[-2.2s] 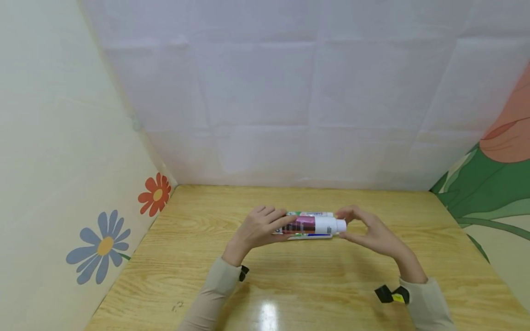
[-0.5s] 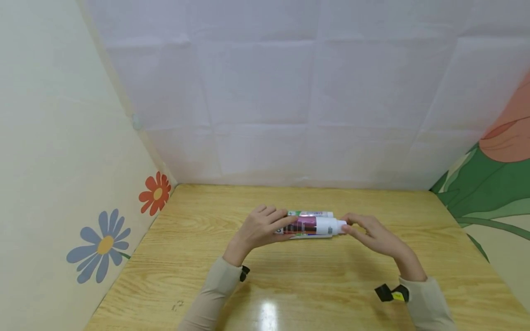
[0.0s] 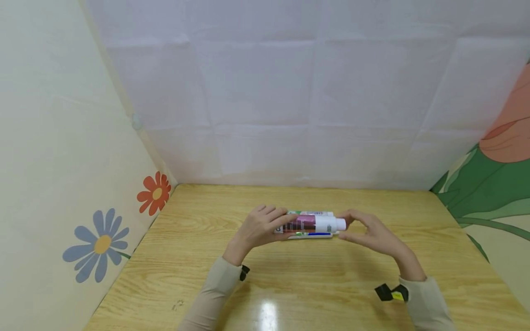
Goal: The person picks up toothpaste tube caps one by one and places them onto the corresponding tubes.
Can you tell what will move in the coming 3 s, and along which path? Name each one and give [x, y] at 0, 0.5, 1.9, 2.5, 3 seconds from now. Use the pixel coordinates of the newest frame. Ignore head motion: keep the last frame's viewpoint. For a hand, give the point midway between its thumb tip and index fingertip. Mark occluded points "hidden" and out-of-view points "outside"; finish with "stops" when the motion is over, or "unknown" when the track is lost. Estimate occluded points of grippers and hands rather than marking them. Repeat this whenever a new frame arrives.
white and magenta toothpaste tube: [306, 223] [306, 224] [308, 238] [309, 244] [309, 248]
white toothpaste cap: [341, 224] [343, 225] [344, 237] [345, 243] [344, 248]
left hand: [287, 226] [288, 227] [284, 239] [282, 246] [281, 252]
right hand: [329, 228] [331, 228] [333, 239] [335, 245] [334, 250]

